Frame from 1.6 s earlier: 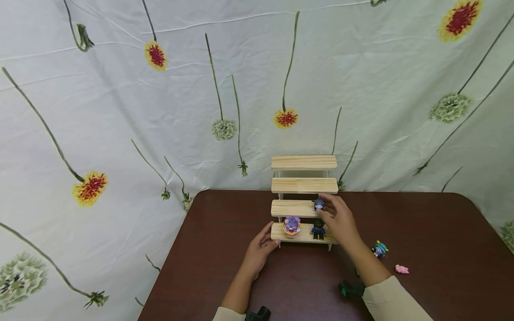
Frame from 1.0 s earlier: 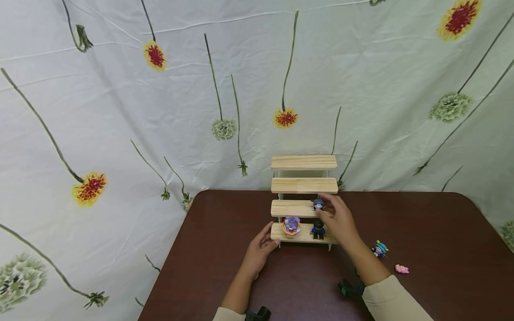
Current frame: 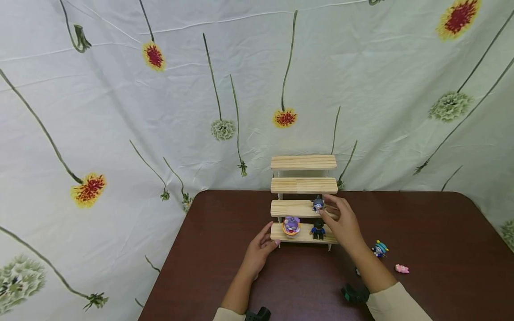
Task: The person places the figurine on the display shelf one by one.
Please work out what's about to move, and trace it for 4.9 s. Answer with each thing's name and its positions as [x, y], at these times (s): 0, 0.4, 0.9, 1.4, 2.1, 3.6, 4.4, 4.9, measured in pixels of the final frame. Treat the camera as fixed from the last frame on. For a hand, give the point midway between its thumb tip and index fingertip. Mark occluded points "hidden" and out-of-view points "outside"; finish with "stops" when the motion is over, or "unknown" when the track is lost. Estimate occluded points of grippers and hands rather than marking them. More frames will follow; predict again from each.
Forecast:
right hand: [310, 202] [316, 205] [324, 208] [334, 214] [352, 224] [366, 240] stops

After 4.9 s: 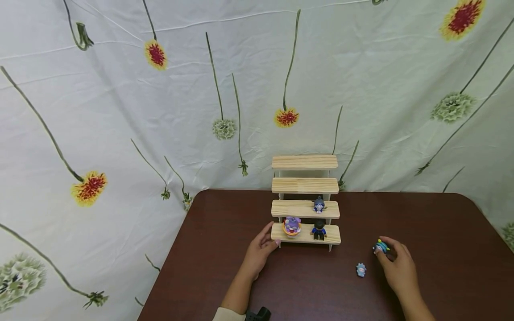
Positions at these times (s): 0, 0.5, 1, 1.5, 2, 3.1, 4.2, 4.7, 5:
teal-haired figurine with yellow horns: [381, 247] [379, 242] [375, 234] [370, 228] [364, 221] [347, 205] [329, 188] [319, 184] [315, 183]
right hand: [368, 243] [366, 238] [362, 230] [357, 223] [352, 216] [335, 199] [317, 184] [307, 181] [303, 180]

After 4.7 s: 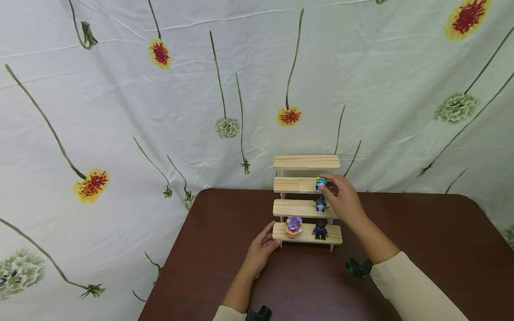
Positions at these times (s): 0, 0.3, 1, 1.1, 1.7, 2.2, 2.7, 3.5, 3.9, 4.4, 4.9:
right hand: [309, 181] [305, 179] [299, 177] [299, 177] [299, 178] [299, 178] [306, 177] [318, 182] [323, 187] [330, 197] [337, 208]

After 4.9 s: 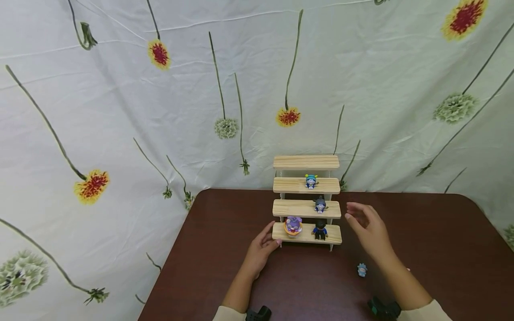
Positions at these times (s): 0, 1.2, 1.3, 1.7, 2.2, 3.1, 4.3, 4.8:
small light blue figurine: [362, 269] [362, 269] [362, 269] [362, 269] [361, 269] [361, 266] [365, 257] [365, 251]
right hand: [336, 208] [348, 241] [347, 243] [347, 252] [347, 259] [345, 264] [350, 252] [350, 247]

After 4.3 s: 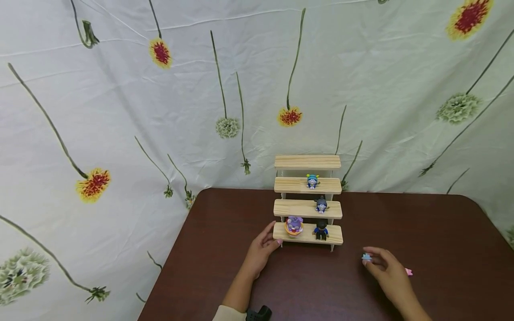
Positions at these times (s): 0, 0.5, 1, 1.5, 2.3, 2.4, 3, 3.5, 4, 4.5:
small light blue figurine: [366, 258] [367, 252] [364, 242] [359, 231] [354, 217] [353, 215] [348, 206] [343, 197] [336, 188] [331, 185]
right hand: [351, 253] [352, 248] [350, 239] [346, 229] [340, 215] [339, 213] [335, 203] [331, 195] [324, 188] [319, 185]

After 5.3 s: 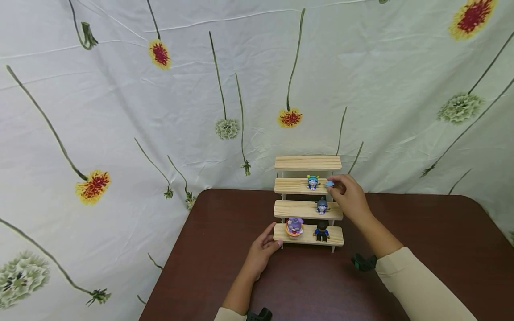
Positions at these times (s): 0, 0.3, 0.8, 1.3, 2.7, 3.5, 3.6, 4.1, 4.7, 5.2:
right hand: [317, 183] [317, 183] [318, 182] [321, 183] [352, 202] [367, 223] [370, 225] [379, 240] [388, 258] [390, 263]

